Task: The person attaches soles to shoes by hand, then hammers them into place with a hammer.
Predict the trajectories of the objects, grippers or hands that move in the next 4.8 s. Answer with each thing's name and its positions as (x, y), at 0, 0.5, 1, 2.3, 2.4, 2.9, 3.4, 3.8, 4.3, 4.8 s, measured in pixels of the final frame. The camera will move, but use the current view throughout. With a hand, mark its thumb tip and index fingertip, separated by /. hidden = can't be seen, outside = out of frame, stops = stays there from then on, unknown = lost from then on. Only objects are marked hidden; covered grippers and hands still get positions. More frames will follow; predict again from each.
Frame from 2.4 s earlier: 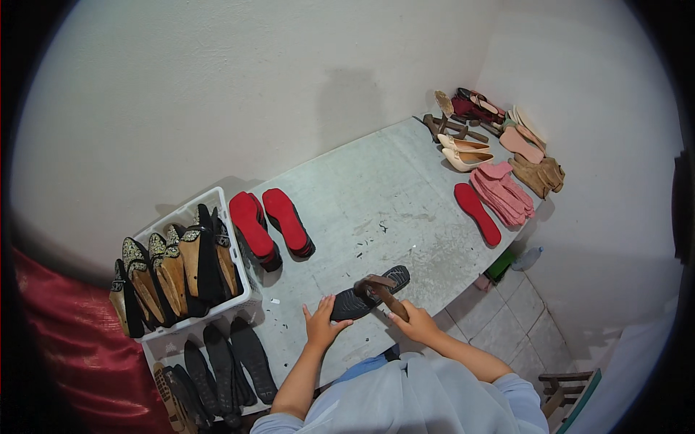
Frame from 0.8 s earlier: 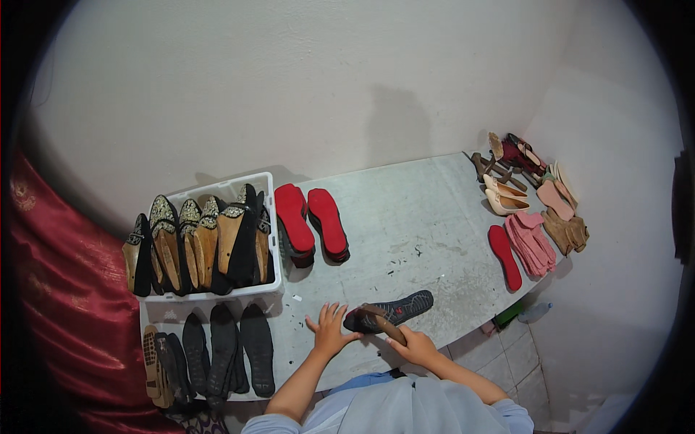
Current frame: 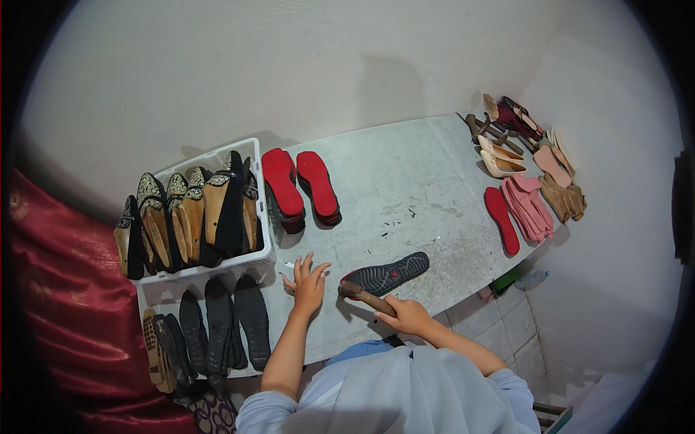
wooden-handled hammer: (374, 302) (377, 307) (390, 305) (400, 289) (400, 289) (413, 281) (438, 265) (436, 244) (458, 253) (445, 245)
left hand: (324, 277)/(329, 268) (359, 282)/(345, 246) (357, 282)/(347, 235) (358, 294)/(351, 272) (358, 294)/(352, 273) (360, 296)/(352, 276) (384, 287)/(382, 268) (402, 284)/(399, 271) (402, 283)/(401, 274) (396, 288)/(401, 278)
right hand: (378, 318)/(390, 310) (387, 325)/(399, 318) (393, 321)/(405, 314) (399, 305)/(409, 300) (398, 304)/(407, 298) (419, 297)/(428, 289) (442, 282)/(449, 278) (443, 261)/(448, 262) (470, 265)/(472, 263) (458, 249)/(463, 252)

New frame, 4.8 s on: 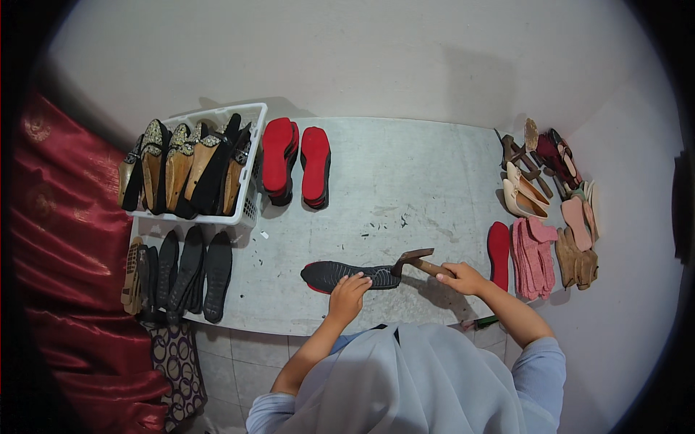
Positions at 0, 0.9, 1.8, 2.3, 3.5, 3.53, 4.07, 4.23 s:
wooden-handled hammer: (427, 267) (361, 261) (378, 263) (427, 270) (402, 291) (401, 290) (401, 289) (391, 289)
left hand: (362, 291)/(370, 283) (361, 294)/(370, 286) (360, 291)/(368, 284) (363, 288)/(368, 280) (365, 283)/(361, 229) (365, 283)/(361, 229) (338, 280)/(360, 234) (338, 278)/(364, 231)
right hand: (437, 277)/(444, 281) (371, 267)/(381, 266) (388, 274)/(398, 270) (436, 280)/(444, 277) (414, 304)/(424, 298) (412, 304)/(421, 298) (411, 302)/(420, 296) (401, 302)/(411, 295)

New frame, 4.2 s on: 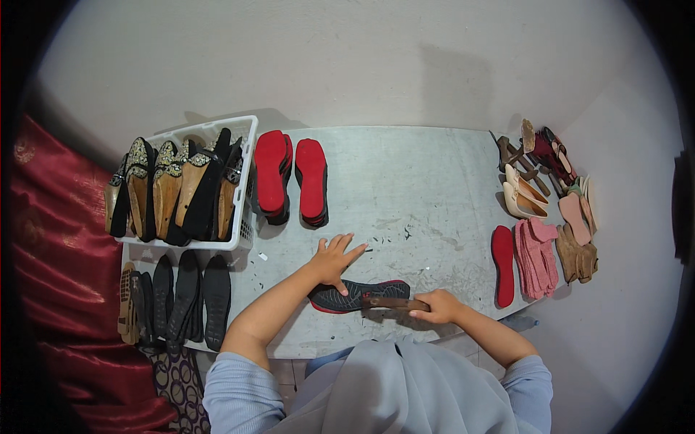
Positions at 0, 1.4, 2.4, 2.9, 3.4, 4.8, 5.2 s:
wooden-handled hammer: (399, 304) (422, 299) (414, 286) (359, 296) (408, 289) (453, 283) (453, 283)
left hand: (342, 296)/(366, 246) (343, 296)/(348, 251) (343, 318)/(335, 283) stops
right hand: (410, 316)/(418, 308) (429, 311)/(442, 305) (429, 295)/(438, 291) (371, 306)/(385, 298) (417, 300)/(428, 295) (413, 302)/(421, 285) (378, 308)/(372, 287)

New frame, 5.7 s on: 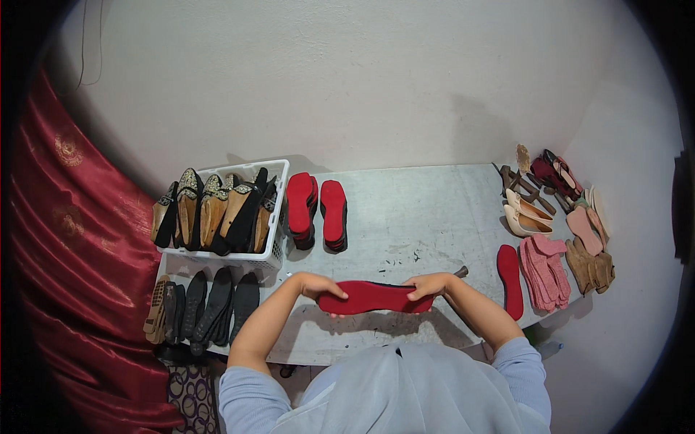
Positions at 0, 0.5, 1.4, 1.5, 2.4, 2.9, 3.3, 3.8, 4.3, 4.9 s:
black sole with red insole attached: (375, 297) (359, 261) (332, 213) stops
red insole: (510, 281) (510, 281) (510, 281) (510, 281) (509, 280) (510, 279) (406, 288) (349, 313) (336, 308) (344, 315)
left hand: (346, 298)/(349, 309) (337, 237)/(336, 245) (330, 194)/(330, 191) (329, 194)/(329, 190) (395, 274)/(392, 260) (382, 290)/(380, 281) (382, 282)/(380, 275) (345, 312)/(342, 307) (268, 315)/(252, 304) (266, 309)/(254, 295)
right hand: (401, 303)/(399, 307) (382, 287)/(370, 282) (335, 239)/(340, 229) (334, 238)/(340, 228) (498, 309)/(523, 300) (492, 303)/(510, 297) (422, 324)/(436, 296) (370, 337)/(371, 302) (340, 327)/(350, 300) (342, 335)/(361, 311)

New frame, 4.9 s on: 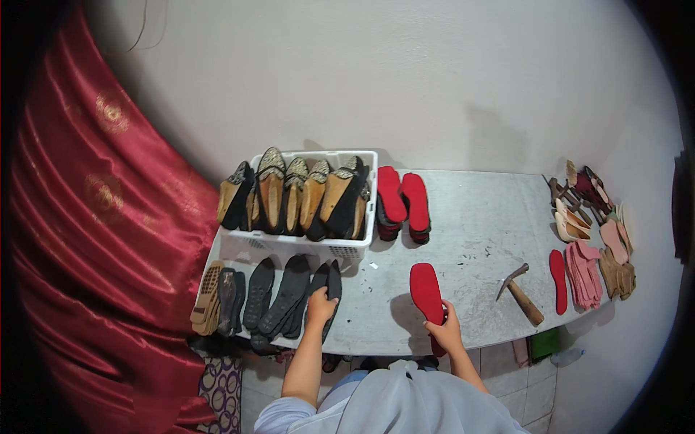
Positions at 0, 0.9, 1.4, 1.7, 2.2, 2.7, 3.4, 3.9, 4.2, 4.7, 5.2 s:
red insole: (430, 305) (571, 266) (552, 265) (543, 262) (528, 258) (505, 260) (519, 250) (499, 270) (472, 292) (452, 292) (431, 292)
black rubber sole: (331, 293) (504, 263) (521, 237) (509, 235) (494, 230) (500, 268) (508, 246) (491, 270) (462, 290) (458, 303) (453, 305)
left hand: (337, 301)/(324, 287) (476, 244)/(499, 231) (499, 240)/(527, 235) (494, 238)/(518, 232) (485, 237)/(504, 231) (471, 217)/(478, 205) (463, 218)/(471, 214) (451, 259)/(451, 251) (422, 283)/(429, 278) (439, 303)/(444, 281) (444, 320)/(452, 300)
right hand: (425, 324)/(441, 302) (540, 285)/(551, 264) (511, 300)/(533, 271) (502, 298)/(526, 269) (486, 292)/(513, 267) (505, 286)/(483, 281) (532, 298)/(519, 288) (507, 301)/(507, 294) (484, 314)/(484, 303) (471, 326)/(491, 302) (465, 327)/(481, 308)

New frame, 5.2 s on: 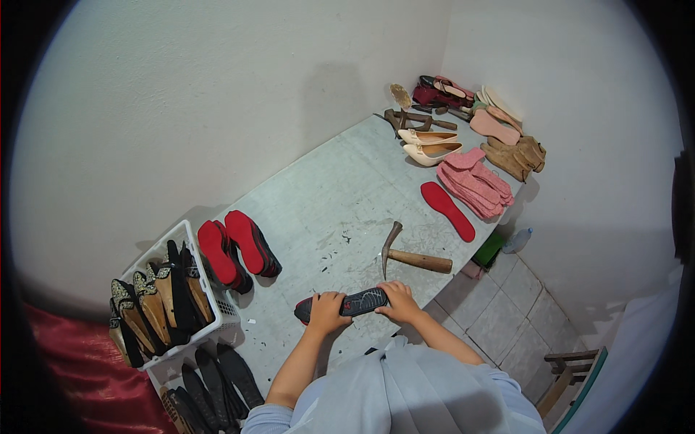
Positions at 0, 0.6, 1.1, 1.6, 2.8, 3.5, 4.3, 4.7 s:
wooden-handled hammer: (412, 259) (408, 260) (423, 277) (419, 297) (416, 304) (410, 299) stops
red insole: (304, 322) (316, 319) stops
left hand: (350, 322)/(345, 298) (373, 308)/(368, 284) (376, 304)/(378, 287) (376, 305)/(374, 285) (373, 306)/(371, 286) (371, 307)/(367, 292) (371, 307)/(367, 292) (372, 307)/(359, 278)
right hand: (376, 314)/(379, 287) (410, 270)/(418, 256) (421, 291)/(429, 297) (416, 309)/(427, 312) (415, 315)/(427, 317) (408, 311)/(423, 311) unknown

